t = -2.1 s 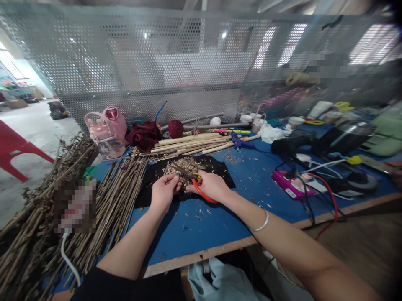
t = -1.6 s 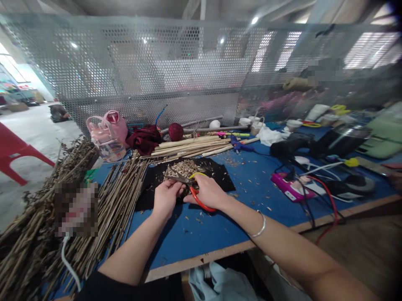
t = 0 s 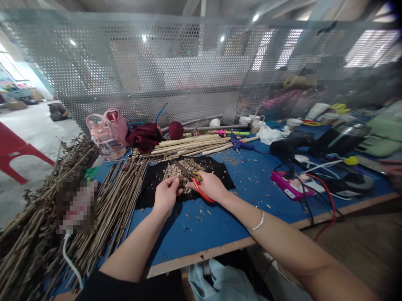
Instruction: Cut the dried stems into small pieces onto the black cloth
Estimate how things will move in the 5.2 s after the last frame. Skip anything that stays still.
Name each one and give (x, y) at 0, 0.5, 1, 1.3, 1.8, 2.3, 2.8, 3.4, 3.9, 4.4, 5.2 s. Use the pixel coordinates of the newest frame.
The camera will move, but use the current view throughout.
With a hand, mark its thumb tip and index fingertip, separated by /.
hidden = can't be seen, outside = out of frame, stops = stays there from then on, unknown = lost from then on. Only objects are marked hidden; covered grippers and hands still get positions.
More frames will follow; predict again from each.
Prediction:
red and yellow scissors: (195, 180) (199, 174) (196, 178) (192, 183) (191, 184) (191, 185) (192, 183) (193, 181) (192, 184) (191, 186) (203, 174)
short bunch of dried stems: (181, 183) (189, 184) (185, 181) (180, 181) (181, 183) (181, 183) (182, 182) (181, 182) (182, 184) (180, 185) hidden
left hand: (182, 177)/(182, 178) (194, 188)/(189, 184) (185, 179)/(186, 184) (179, 176)/(181, 180) (180, 178)/(183, 182) (178, 179)/(181, 186) (179, 180)/(182, 189) (180, 177)/(182, 183) (181, 179)/(183, 185) (179, 179)/(181, 188) (168, 177)/(167, 182)
right hand: (187, 184)/(198, 183) (191, 184)/(195, 181) (189, 187)/(197, 181) (186, 197)/(194, 184) (183, 198)/(194, 185) (184, 196)/(196, 188) (185, 195)/(198, 184) (186, 193)/(198, 184) (185, 199)/(195, 184) (184, 197)/(196, 188) (194, 177)/(204, 180)

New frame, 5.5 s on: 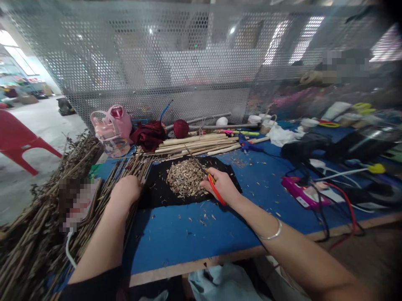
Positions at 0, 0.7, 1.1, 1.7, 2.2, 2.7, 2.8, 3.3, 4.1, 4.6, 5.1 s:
red and yellow scissors: (209, 176) (207, 183) (207, 184) (207, 182) (206, 181) (209, 180) (208, 179) (211, 177) (207, 175) (207, 172) (219, 166)
thin dried stems: hidden (153, 207) (153, 207) (153, 188) (150, 183) (155, 199) (160, 199) (184, 184) (184, 185) (195, 192) (197, 186)
left hand: (140, 188)/(140, 188) (137, 182)/(138, 182) (141, 197)/(140, 193) (149, 190)/(150, 187) (150, 180)/(149, 176) (160, 177)/(161, 175) (169, 174)/(169, 173) (177, 176)/(175, 178) (185, 177)/(182, 177) (193, 188)/(194, 192) (199, 192)/(198, 202)
right hand: (199, 183)/(210, 183) (196, 193)/(205, 186) (196, 193)/(205, 186) (196, 191)/(206, 186) (196, 191)/(208, 186) (198, 184)/(211, 184) (198, 184)/(210, 184) (199, 191)/(204, 183) (200, 195)/(202, 193) (205, 193)/(207, 190) (204, 172)/(207, 178)

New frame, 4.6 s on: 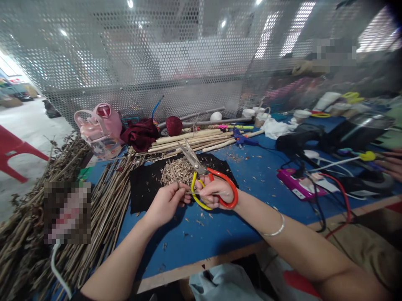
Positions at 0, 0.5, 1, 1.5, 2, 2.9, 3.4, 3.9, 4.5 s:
red and yellow scissors: (201, 171) (213, 164) (199, 177) (201, 176) (192, 182) (192, 186) stops
thin dried stems: (190, 192) (192, 186) (192, 200) (192, 208) (182, 200) (187, 203) (184, 205) (183, 198) (184, 196)
left hand: (187, 188)/(189, 192) (193, 192)/(193, 202) (200, 201)/(201, 209) (198, 197)/(196, 203) (182, 184)/(181, 188) (187, 188)/(184, 192) (185, 187)/(183, 188) (183, 185)/(180, 188) (184, 185)/(181, 185)
right hand: (200, 192)/(202, 189) (198, 170)/(202, 176) (187, 190)/(192, 186) (190, 185)/(196, 182) (186, 201)/(196, 184) (184, 203)/(196, 187) (184, 199)/(197, 192) (184, 204)/(196, 188) (184, 204)/(194, 187)

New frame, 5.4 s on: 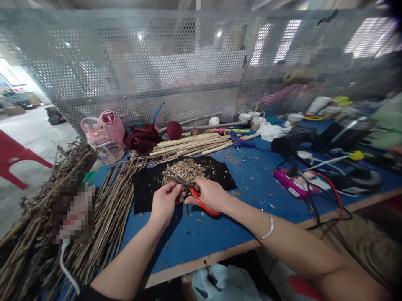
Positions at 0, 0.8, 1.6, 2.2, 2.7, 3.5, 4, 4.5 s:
left hand: (185, 185)/(183, 187) (186, 186)/(186, 188) (189, 190)/(187, 201) (185, 186)/(185, 189) (187, 188)/(186, 196) (188, 188)/(186, 196) (184, 185)/(183, 189) (185, 185)/(185, 190)
right hand: (184, 202)/(196, 190) (186, 193)/(199, 190) (188, 198)/(200, 189) (188, 201)/(196, 186) (185, 200)/(196, 187) (187, 196)/(200, 191) (188, 202)/(197, 186) (184, 204)/(194, 187)

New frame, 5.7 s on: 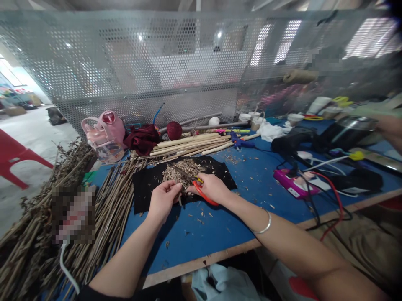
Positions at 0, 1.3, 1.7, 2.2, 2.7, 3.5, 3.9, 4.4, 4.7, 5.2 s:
thin dried stems: (180, 195) (180, 184) (177, 185) (181, 187) (180, 188) (180, 189) (181, 190) (181, 192) (177, 188) (180, 187)
left hand: (183, 183)/(181, 185) (182, 182)/(180, 182) (177, 180)/(175, 178) (181, 183)/(180, 184) (183, 184)/(180, 182) (184, 185)/(180, 187) (184, 186)/(182, 186) (185, 187)/(181, 192) (181, 182)/(178, 184) (182, 184)/(181, 184)
right hand: (187, 189)/(199, 186) (186, 199)/(195, 183) (187, 195)/(195, 181) (185, 203)/(192, 186) (183, 201)/(191, 184) (184, 196)/(196, 188) (185, 202)/(195, 185) (185, 200)/(197, 189) (185, 194)/(197, 186) (185, 199)/(195, 184)

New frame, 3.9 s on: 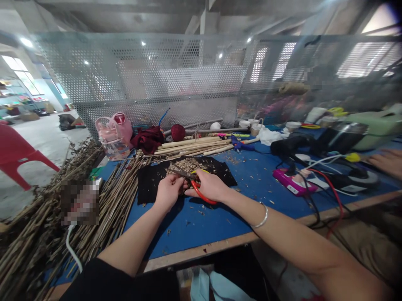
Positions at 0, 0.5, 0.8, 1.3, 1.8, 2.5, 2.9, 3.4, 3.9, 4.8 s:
right hand: (187, 193)/(197, 180) (187, 193)/(198, 184) (187, 186)/(199, 181) (187, 191)/(197, 179) (187, 191)/(197, 179) (187, 190)/(198, 182) (186, 190)/(197, 180) (187, 190)/(198, 183) (188, 185)/(200, 180) (187, 189)/(198, 180)

